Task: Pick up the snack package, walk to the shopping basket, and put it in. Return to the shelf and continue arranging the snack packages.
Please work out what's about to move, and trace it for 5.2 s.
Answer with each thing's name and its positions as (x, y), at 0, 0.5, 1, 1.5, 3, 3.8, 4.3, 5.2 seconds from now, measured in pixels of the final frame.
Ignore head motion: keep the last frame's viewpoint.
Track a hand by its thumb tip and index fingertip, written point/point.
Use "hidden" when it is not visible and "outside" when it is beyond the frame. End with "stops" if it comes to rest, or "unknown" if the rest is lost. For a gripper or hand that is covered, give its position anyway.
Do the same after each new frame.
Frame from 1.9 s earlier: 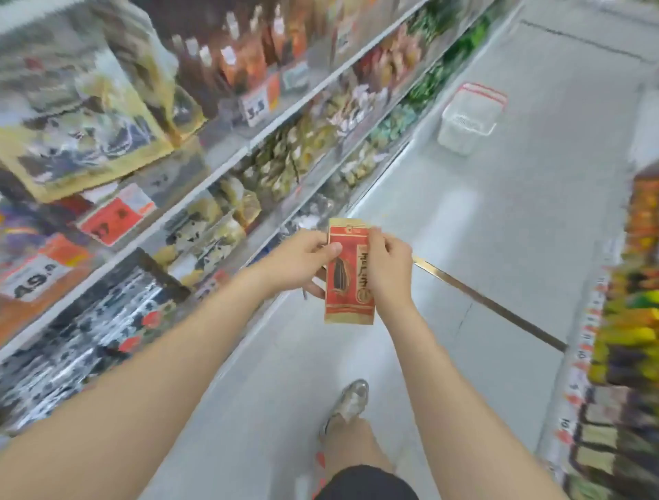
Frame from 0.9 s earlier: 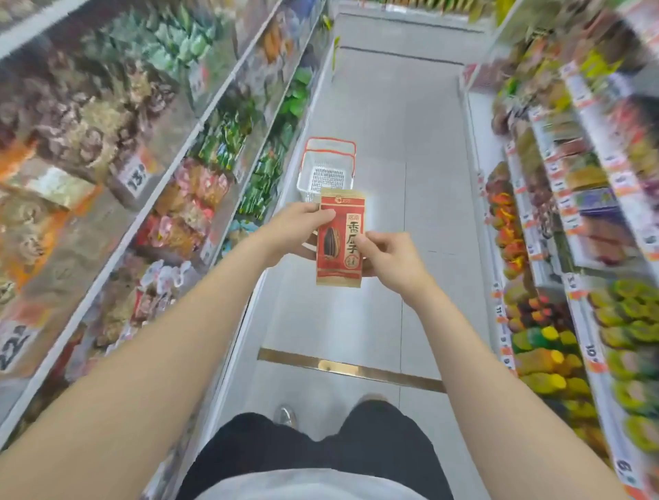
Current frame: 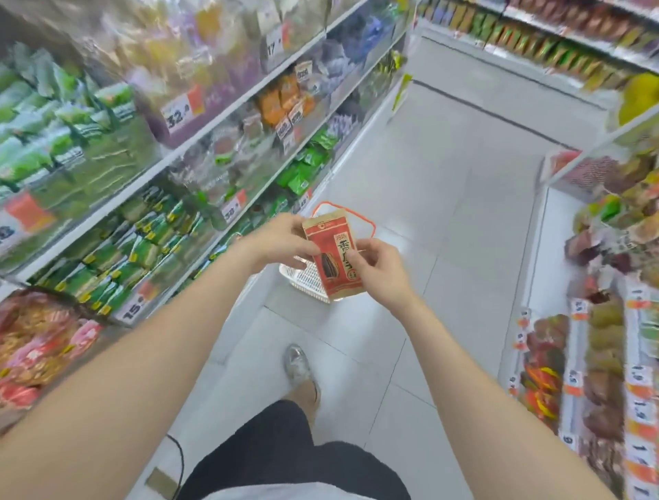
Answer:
red sunflower seed packet: (334, 255) (329, 213) (322, 270) (314, 271) hidden hidden hidden hidden
left hand: (316, 253)/(323, 243) (316, 209)/(318, 208) (304, 262)/(309, 263) (296, 266)/(302, 266) (69, 473)/(97, 456) unknown
right hand: (348, 252)/(344, 251) (339, 212)/(336, 210) (330, 264)/(330, 265) (328, 272)/(324, 271) (118, 399)/(105, 415) unknown

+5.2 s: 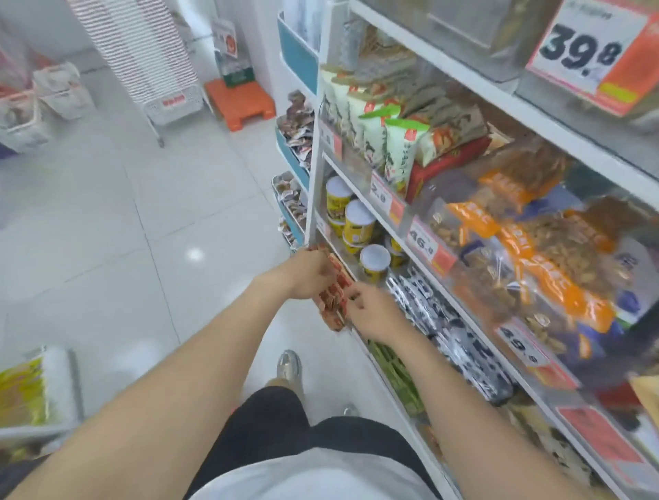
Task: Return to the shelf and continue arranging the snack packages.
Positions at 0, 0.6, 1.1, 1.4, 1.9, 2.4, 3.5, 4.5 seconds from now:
red sunflower seed packet: hidden hidden hidden (341, 305) (342, 311) (346, 311) (343, 305) (320, 318)
left hand: (326, 275)/(319, 288) (338, 241)/(328, 249) (348, 287)/(354, 293) (346, 283)/(351, 294) (337, 300)/(347, 300) (341, 302)/(352, 296) (339, 297)/(344, 289) (322, 302)/(330, 304)
right hand: (354, 302)/(346, 300) (348, 262)/(344, 265) (348, 304)/(349, 297) (351, 303)/(352, 296) (352, 310)/(355, 304) (353, 309)/(356, 302) (349, 305)/(349, 310) (317, 317)/(320, 316)

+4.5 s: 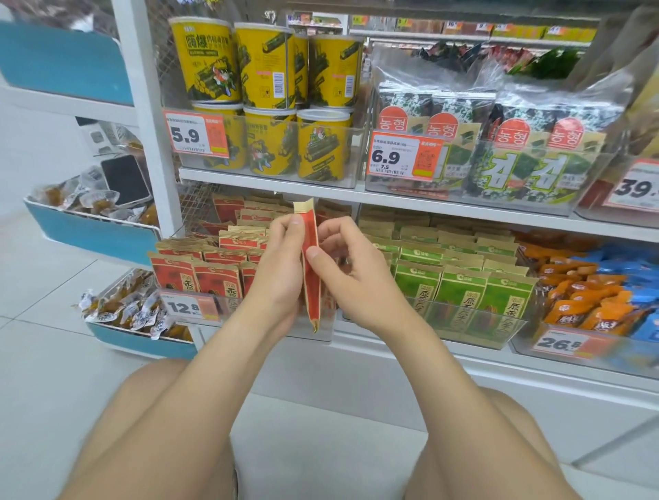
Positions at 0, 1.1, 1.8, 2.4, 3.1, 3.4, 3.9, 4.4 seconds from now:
red sunflower seed packet: (310, 265) (346, 253) (341, 252) (332, 277) (350, 308) (347, 306) (335, 302) (335, 307)
left hand: (298, 216)/(311, 222) (326, 271)/(336, 257) (331, 297)/(335, 234) (308, 261)/(333, 263) (336, 272)/(341, 251) (331, 272)/(335, 247) (326, 257)/(348, 270) (320, 267)/(334, 265)
right hand: (310, 251)/(314, 243) (350, 257)/(345, 284) (351, 251)/(355, 258) (340, 264)/(353, 238) (357, 260)/(363, 289) (353, 259)/(356, 286) (332, 268)/(344, 265) (325, 273)/(336, 274)

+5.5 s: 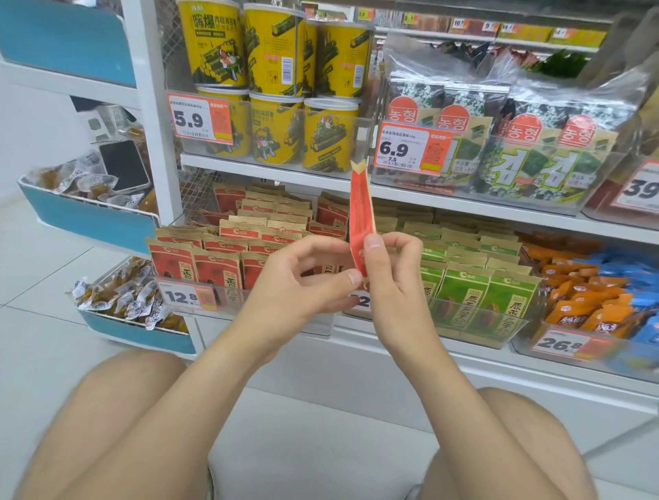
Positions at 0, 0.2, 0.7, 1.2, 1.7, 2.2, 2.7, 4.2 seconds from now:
red sunflower seed packet: (361, 222) (361, 226) (353, 232) (343, 242) (339, 252) (370, 202) (312, 263) (319, 298)
left hand: (355, 277)/(351, 254) (347, 276)/(348, 249) (338, 279)/(336, 234) (328, 264)/(340, 281) (316, 252)/(332, 260) (298, 276)/(301, 255) (303, 282)/(304, 285) (318, 273)/(326, 263)
right hand: (373, 238)/(375, 245) (362, 247)/(371, 255) (364, 243)/(362, 255) (322, 274)/(394, 202) (344, 259)/(345, 229) (378, 222)/(380, 220) (320, 263)/(322, 249) (330, 247)/(331, 249)

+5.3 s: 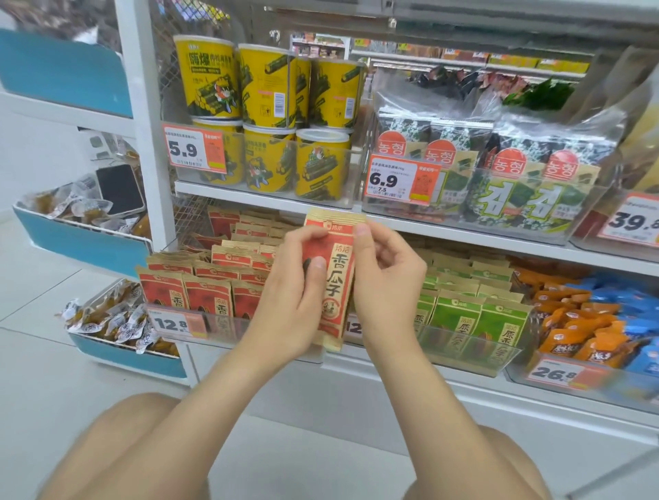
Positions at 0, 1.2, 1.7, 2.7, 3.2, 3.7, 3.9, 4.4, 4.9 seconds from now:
red sunflower seed packet: (328, 278) (334, 230) (332, 257) (345, 252) (322, 270) (333, 276) (338, 280) (330, 296) (315, 320)
left hand: (316, 258)/(323, 232) (322, 214)/(328, 223) (321, 227)/(328, 243) (338, 291)/(347, 244) (313, 307)/(321, 264) (320, 317)/(329, 269) (330, 311)/(332, 276) (318, 290)/(333, 277) (292, 286)/(320, 292)
right hand: (361, 229)/(358, 226) (346, 217)/(341, 229) (341, 216)/(334, 225) (355, 251)/(349, 283) (330, 295)/(328, 313) (336, 319)/(339, 337) (343, 330)/(355, 343) (314, 330)/(356, 292) (325, 312)/(320, 295)

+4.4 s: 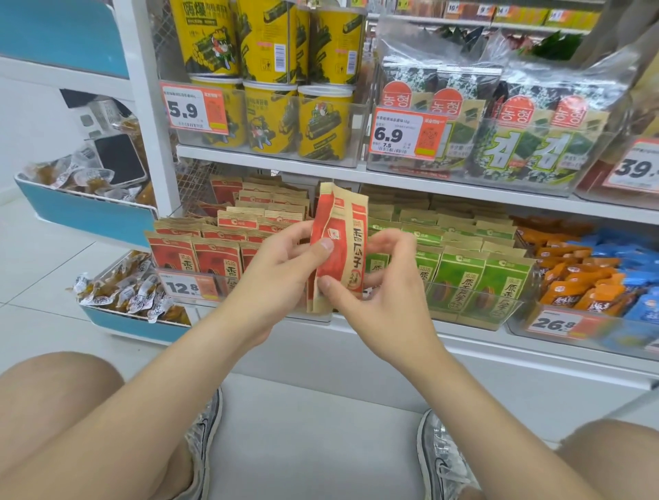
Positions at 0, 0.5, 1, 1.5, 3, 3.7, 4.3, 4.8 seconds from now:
red sunflower seed packet: (339, 247) (325, 272) (333, 262) (333, 286) (330, 259) (330, 275) (332, 276) (339, 218)
left hand: (327, 242)/(341, 229) (301, 240)/(329, 246) (332, 243)/(325, 238) (335, 247)/(323, 256) (318, 264)/(321, 270) (336, 252)/(329, 263) (329, 249)/(333, 257) (334, 258)/(331, 229)
right hand: (324, 278)/(365, 243) (335, 263)/(329, 248) (340, 250)/(333, 231) (347, 243)/(342, 278) (338, 272)/(329, 257) (345, 260)/(334, 258) (339, 266)/(340, 259) (347, 257)/(337, 270)

